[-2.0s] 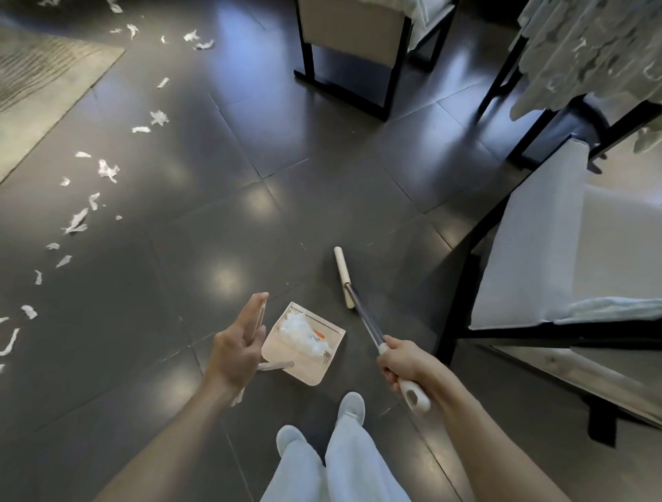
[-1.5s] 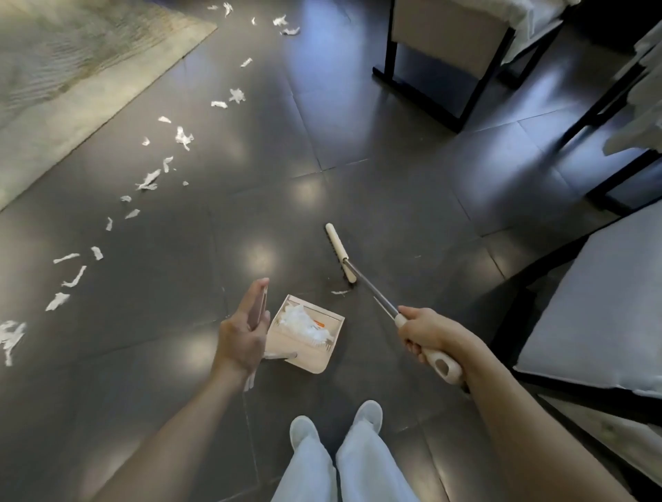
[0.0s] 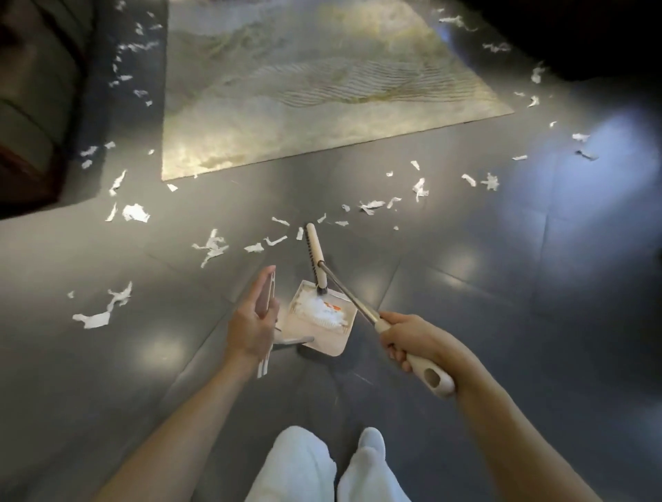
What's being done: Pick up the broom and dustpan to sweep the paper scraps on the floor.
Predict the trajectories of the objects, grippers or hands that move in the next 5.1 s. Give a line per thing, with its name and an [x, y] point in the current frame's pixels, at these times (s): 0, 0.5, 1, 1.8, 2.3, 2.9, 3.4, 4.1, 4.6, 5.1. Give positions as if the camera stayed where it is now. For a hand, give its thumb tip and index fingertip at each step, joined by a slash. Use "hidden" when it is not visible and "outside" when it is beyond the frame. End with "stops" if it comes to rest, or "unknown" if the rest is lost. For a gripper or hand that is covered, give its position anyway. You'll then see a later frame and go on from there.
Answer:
broom with white grip: [350, 295] [301, 184] [425, 87] outside outside outside outside outside outside outside
beige long-handled dustpan: [319, 320] [269, 198] [394, 107] [659, 15] outside outside outside outside outside outside
wad of white paper scraps: [320, 312] [271, 195] [392, 109] [646, 37] outside outside outside outside outside outside
left hand: [276, 299]/[274, 266] [238, 178]/[240, 149] [376, 85]/[385, 57] outside outside outside outside outside outside outside
right hand: [385, 343]/[368, 324] [332, 217]/[320, 198] [434, 125]/[431, 109] outside outside outside outside outside outside outside

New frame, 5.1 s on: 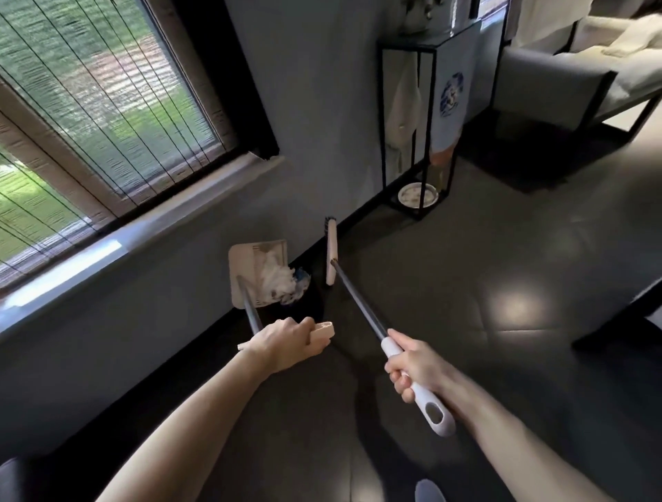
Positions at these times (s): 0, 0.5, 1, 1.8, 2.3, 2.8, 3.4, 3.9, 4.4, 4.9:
broom with white grip: [360, 302] [373, 308] [353, 311] [333, 333] [325, 323] [327, 320] [351, 308] [343, 310] [336, 332] [394, 427]
beige long-handled dustpan: [258, 274] [270, 266] [261, 262] [262, 274] [238, 275] [241, 271] [258, 283] [274, 288] [222, 301] outside
wad of white paper scraps: [276, 278] [282, 277] [280, 277] [278, 284] [272, 289] [280, 293] [295, 295] stops
left hand: [325, 338]/[309, 330] [325, 357]/[304, 344] [315, 378]/[296, 362] [306, 376]/[288, 356] [287, 374]/[268, 355] [297, 372]/[275, 355] [314, 363]/[292, 353] [333, 395]/[314, 380] [258, 358]/[233, 352] outside
right hand: [388, 369]/[384, 326] [397, 375]/[394, 333] [385, 378]/[378, 335] [359, 395]/[355, 356] [356, 379]/[350, 338] [357, 383]/[354, 337] [379, 370]/[376, 325] [377, 377]/[371, 332] [365, 393]/[362, 348] outside/[430, 424]

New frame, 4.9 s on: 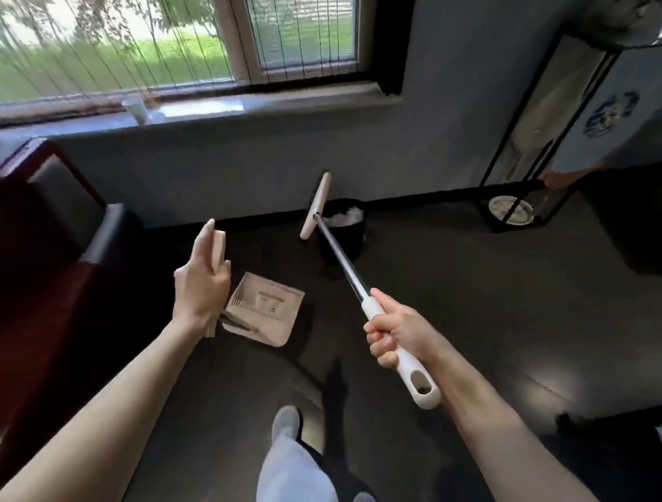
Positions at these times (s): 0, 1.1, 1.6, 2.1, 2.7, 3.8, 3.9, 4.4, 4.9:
broom with white grip: [343, 261] outside outside outside outside outside outside hidden hidden
beige long-handled dustpan: [263, 309] hidden outside outside outside outside hidden hidden hidden
right hand: [364, 325]/[369, 283] outside outside outside outside outside outside outside unknown

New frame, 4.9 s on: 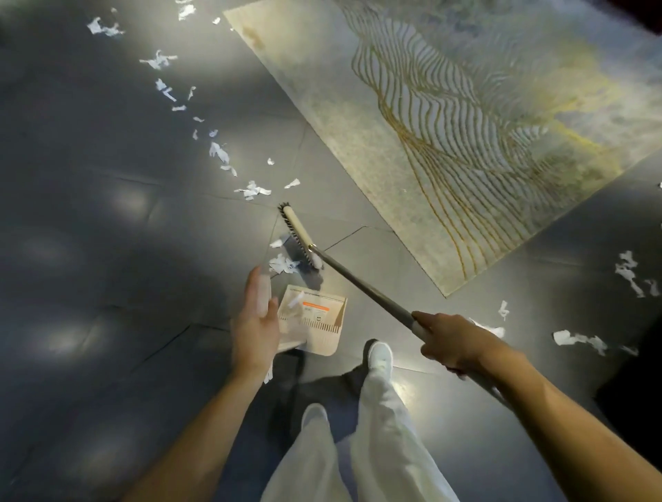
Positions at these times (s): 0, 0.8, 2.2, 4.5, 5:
broom with white grip: [367, 289] [355, 220] [256, 119] hidden [204, 35]
beige long-handled dustpan: [310, 321] [312, 239] [211, 108] hidden hidden
short white paper strip: [276, 243] [289, 260] hidden hidden hidden
ragged white paper scrap: [251, 190] [251, 190] [243, 216] hidden hidden
left hand: [278, 295]/[267, 261] [244, 219]/[218, 202] [169, 82]/[153, 58] unknown
right hand: [422, 341]/[407, 324] [400, 228]/[399, 225] [295, 123]/[287, 124] unknown

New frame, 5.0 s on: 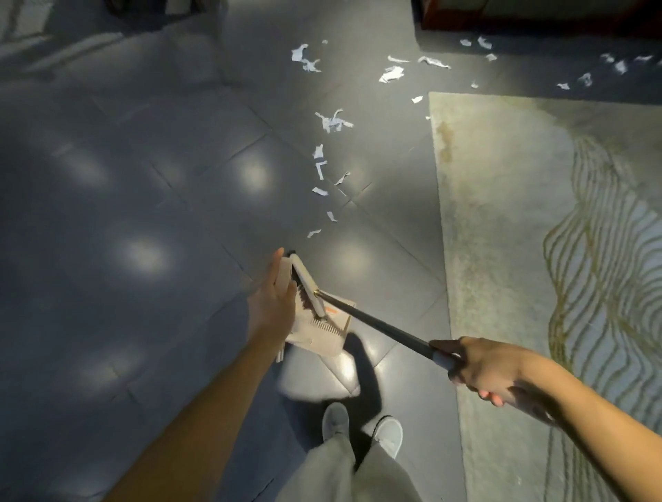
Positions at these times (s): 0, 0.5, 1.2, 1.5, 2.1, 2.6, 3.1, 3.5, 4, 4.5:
broom with white grip: [376, 324] [386, 215] [362, 187] [354, 152] [364, 67] [366, 88] [373, 80] [358, 88] [368, 3] [364, 0]
beige long-handled dustpan: hidden [323, 253] [318, 182] [304, 152] [324, 93] [326, 83] [321, 75] [313, 70] [313, 15] outside
branched white paper scrap: [333, 121] [333, 121] [333, 121] [333, 121] [333, 121] [333, 121] [333, 121] [333, 121] outside hidden
right hand: [457, 370]/[426, 348] [436, 252]/[421, 235] [408, 211]/[396, 205] [405, 175]/[391, 166] [395, 83]/[390, 85] [413, 90]/[398, 94] [396, 105]/[393, 99] [402, 98]/[389, 97] [394, 18]/[389, 20] [384, 9]/[381, 16]

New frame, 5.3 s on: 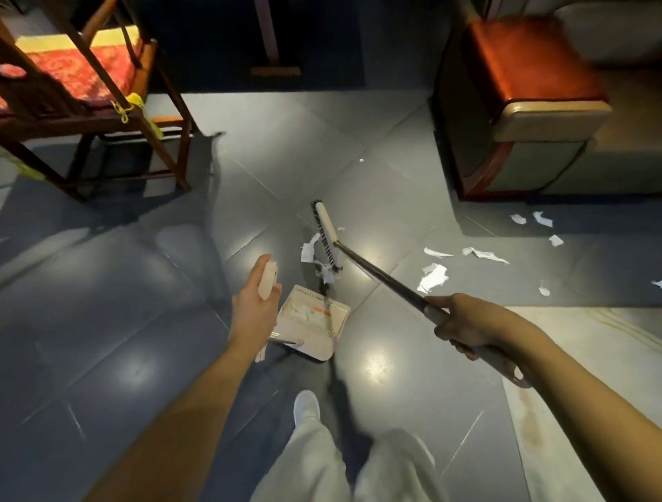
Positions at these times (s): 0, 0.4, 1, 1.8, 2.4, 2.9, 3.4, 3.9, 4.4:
broom with white grip: [383, 277] [368, 190] [350, 205] [354, 130] [388, 60] [369, 72] [390, 83] [446, 161] [433, 149]
beige long-handled dustpan: [309, 323] [302, 255] [310, 207] [302, 141] [345, 63] [341, 45] [364, 56] [411, 105] [437, 125]
long torn white paper scrap: [316, 257] [316, 257] [304, 266] hidden hidden hidden hidden hidden hidden
wide white paper scrap: [432, 277] [432, 277] [432, 277] [432, 277] [432, 277] [432, 277] [432, 277] [440, 143] hidden
left hand: [276, 282]/[272, 255] [265, 220]/[257, 200] [270, 177]/[264, 167] [275, 115]/[273, 95] [323, 38]/[324, 22] [335, 26]/[340, 5] [369, 37]/[381, 28] [434, 89]/[453, 75] [471, 102]/[490, 97]
right hand: [439, 329]/[418, 302] [403, 218]/[394, 214] [393, 223]/[381, 223] [387, 154]/[377, 149] [402, 77]/[398, 82] [395, 81]/[388, 83] [386, 102]/[394, 99] [412, 172]/[429, 181] [410, 165]/[423, 170]

